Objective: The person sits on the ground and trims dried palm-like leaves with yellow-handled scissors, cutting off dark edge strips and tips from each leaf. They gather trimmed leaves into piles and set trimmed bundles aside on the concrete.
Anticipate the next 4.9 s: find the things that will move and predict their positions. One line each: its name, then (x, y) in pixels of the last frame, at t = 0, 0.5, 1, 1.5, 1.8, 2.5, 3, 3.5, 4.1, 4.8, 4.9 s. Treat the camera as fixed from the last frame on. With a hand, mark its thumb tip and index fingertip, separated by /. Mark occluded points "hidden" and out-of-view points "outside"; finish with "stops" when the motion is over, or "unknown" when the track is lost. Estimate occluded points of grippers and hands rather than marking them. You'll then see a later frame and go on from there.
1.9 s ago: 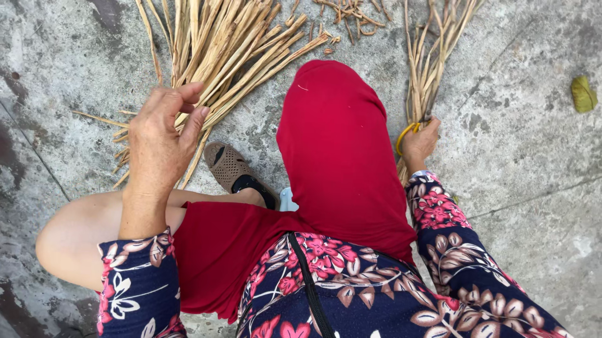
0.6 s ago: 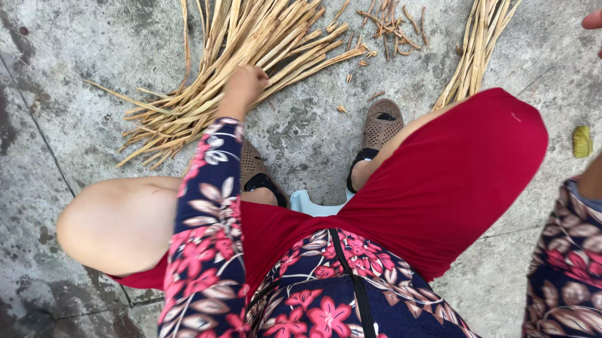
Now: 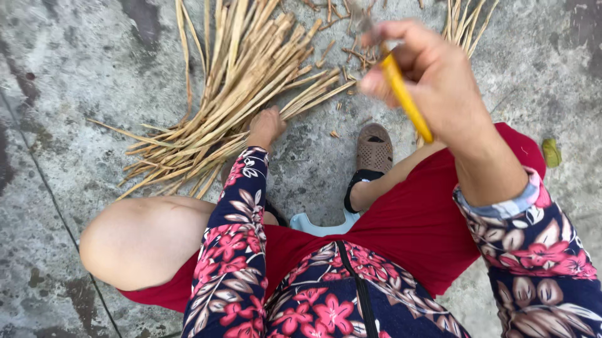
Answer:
yellow-handled scissors: (391, 71) (453, 14) (406, 49) (472, 14) (423, 44) (395, 81) (385, 93) (389, 104) (381, 99) (324, 126) (322, 126)
bundle of tan dried leaves: (282, 111) (279, 41) (349, 102) (344, 105) (345, 110) (297, 121) (281, 118) (296, 128) (292, 125) (263, 126) (261, 124)
left hand: (287, 114)/(280, 107) (297, 46)/(299, 36) (354, 110)/(364, 95) (340, 113)/(345, 100) (345, 116)/(353, 97) (312, 95)/(314, 78) (310, 108)/(307, 96) (336, 132)/(324, 111) (325, 119)/(323, 107) (264, 92)/(261, 79) (267, 91)/(263, 80)
right hand: (356, 82)/(359, 35) outside (365, 70)/(377, 18) (416, 32)/outside (377, 71)/(399, 4) (354, 103)/(365, 43) (342, 116)/(357, 58) (341, 120)/(367, 71) (342, 110)/(359, 63) (296, 160)/(318, 86) (292, 159)/(316, 86)

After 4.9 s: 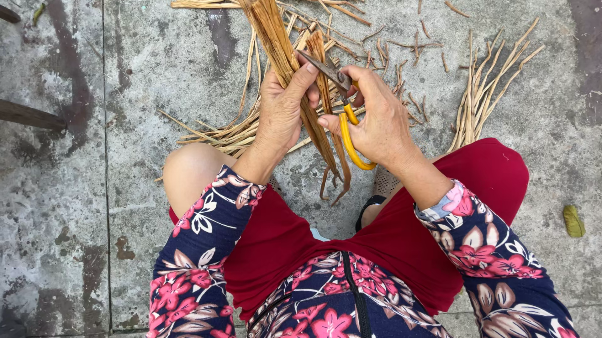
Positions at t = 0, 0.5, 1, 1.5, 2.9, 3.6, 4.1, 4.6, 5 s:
yellow-handled scissors: (345, 101) (341, 101) (354, 91) (369, 81) (402, 79) (358, 103) (353, 104) (350, 105) (362, 94)
bundle of tan dried leaves: (301, 94) (299, 93) (300, 96) (317, 95) (324, 95) (300, 90) (302, 90) (300, 91) (304, 93)
left hand: (311, 67)/(309, 63) (308, 67)/(306, 63) (314, 74)/(313, 71) (336, 89)/(340, 80) (350, 101)/(345, 88) (319, 75)/(321, 66) (320, 79)/(320, 73) (316, 77)/(317, 71) (321, 78)/(324, 71)
right hand: (317, 124)/(346, 71) (312, 125)/(343, 78) (327, 104)/(342, 81) (342, 95)/(356, 65) (363, 89)/(386, 58) (327, 127)/(352, 68) (323, 125)/(347, 70) (321, 127)/(347, 78) (336, 102)/(350, 76)

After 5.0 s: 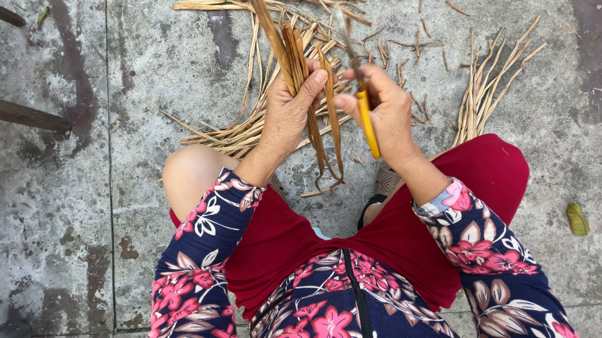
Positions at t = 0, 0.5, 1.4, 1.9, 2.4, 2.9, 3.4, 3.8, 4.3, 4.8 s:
yellow-handled scissors: (360, 89) (384, 79) (389, 75) (351, 99) (349, 99) (369, 82) (396, 73) (405, 72) (385, 82) (356, 101)
bundle of tan dried leaves: (303, 89) (331, 97) (320, 97) (297, 90) (298, 91) (304, 94) (342, 102) (348, 118) (323, 112) (309, 110)
left hand: (319, 75)/(322, 67) (349, 99)/(352, 76) (345, 97)/(342, 89) (321, 77)/(318, 67) (321, 76)/(318, 69) (322, 79)/(325, 74) (363, 126)/(350, 87) (326, 78)/(332, 90) (344, 97)/(348, 85) (321, 78)/(315, 67)
right hand: (335, 98)/(348, 72) (349, 88)/(370, 56) (357, 83)/(372, 52) (322, 117)/(344, 69) (320, 117)/(339, 79) (339, 86)/(353, 68) (357, 78)/(380, 49) (369, 86)/(382, 50) (353, 97)/(360, 65) (323, 124)/(348, 70)

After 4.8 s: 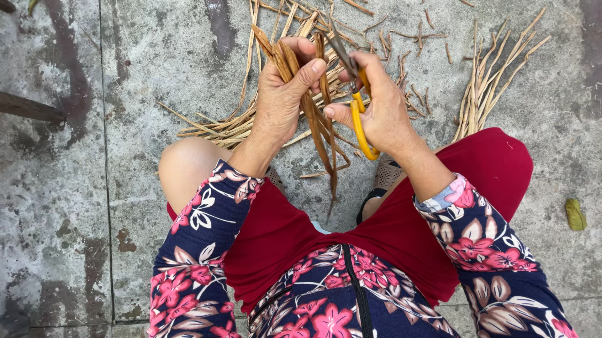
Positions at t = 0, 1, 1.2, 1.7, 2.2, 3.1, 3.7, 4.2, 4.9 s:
yellow-handled scissors: (356, 89) (340, 91) (336, 91) (335, 92) (353, 78) (342, 101) (352, 71) (525, 53) (512, 173)
bundle of tan dried leaves: (307, 99) (301, 97) (301, 98) (303, 99) (300, 99) (307, 129) (319, 98) (384, 62) (498, 137)
left hand: (319, 64)/(313, 52) (307, 55)/(306, 52) (304, 54)/(303, 55) (302, 52)/(304, 52) (306, 53)/(308, 54) (343, 103)/(344, 90) (358, 99)/(340, 18) (344, 100)/(349, 60) (343, 106)/(348, 81)
right hand: (321, 113)/(348, 56) (308, 114)/(337, 63) (305, 115)/(336, 63) (307, 110)/(334, 70) (319, 92)/(337, 61) (337, 95)/(329, 60) (331, 101)/(347, 53) (508, 15)/outside (538, 160)/(534, 161)

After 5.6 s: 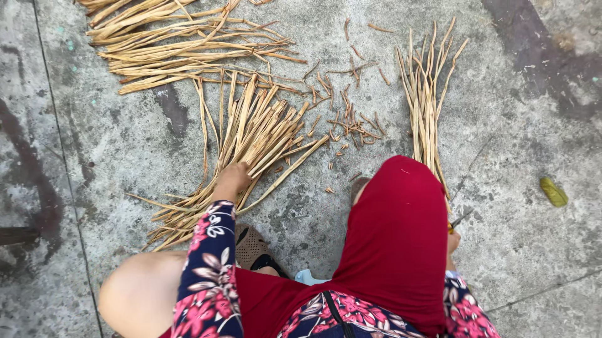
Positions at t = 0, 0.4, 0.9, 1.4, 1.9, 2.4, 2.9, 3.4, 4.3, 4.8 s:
yellow-handled scissors: (453, 225) (513, 150) (325, 103) (327, 114) (330, 114) (308, 110) (286, 133) (301, 125) (292, 173) (278, 172)
bundle of tan dried leaves: hidden hidden hidden hidden (225, 147) (264, 144) (275, 161) (271, 164) (201, 157) (232, 167)
left hand: (255, 179)/(251, 165) (263, 181)/(250, 162) (252, 169)/(249, 153) (252, 169)/(249, 162) (236, 145)/(236, 150) (275, 156)/(285, 157) (283, 155)/(287, 138) (263, 146)/(269, 139) (198, 134)/(198, 122) (238, 145)/(237, 138)
right hand: (438, 211)/(448, 219) (503, 142)/(505, 142) (313, 111)/(312, 94) (314, 118)/(313, 111) (314, 117)/(316, 110) (295, 119)/(293, 103) (276, 147)/(276, 116) (283, 142)/(290, 104) (269, 189)/(271, 145) (255, 189)/(265, 140)

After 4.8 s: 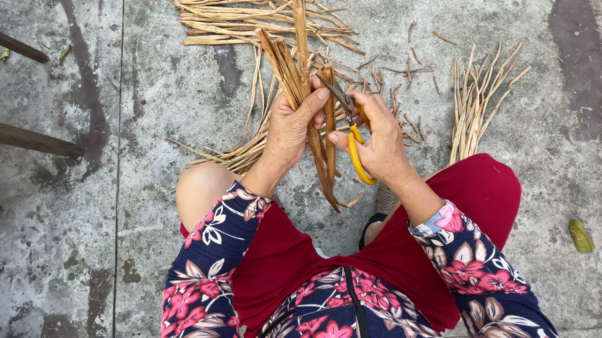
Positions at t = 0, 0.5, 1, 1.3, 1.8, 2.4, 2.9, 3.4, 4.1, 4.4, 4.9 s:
yellow-handled scissors: (352, 126) (349, 123) (381, 99) (406, 90) (412, 94) (383, 103) (364, 122) (353, 126) (353, 123) (387, 108) (400, 97)
bundle of tan dried leaves: (309, 113) (307, 112) (318, 117) (343, 129) (346, 137) (331, 126) (308, 121) (310, 125) (311, 127) (318, 124) (342, 134)
left hand: (321, 92)/(321, 87) (318, 90)/(317, 86) (326, 99)/(331, 97) (359, 133)/(368, 119) (346, 120)/(358, 136) (360, 126)/(348, 101) (326, 99)/(326, 89) (328, 103)/(326, 94) (330, 108)/(329, 104) (337, 110)/(339, 101) (349, 123)/(364, 132)
right hand: (326, 137)/(348, 93) (323, 135)/(345, 101) (351, 105)/(369, 80) (374, 94)/(393, 66) (380, 103)/(392, 76) (355, 114)/(368, 88) (332, 139)/(357, 87) (324, 143)/(350, 94) (332, 133)/(347, 109) (351, 108)/(370, 84) (367, 108)/(382, 79)

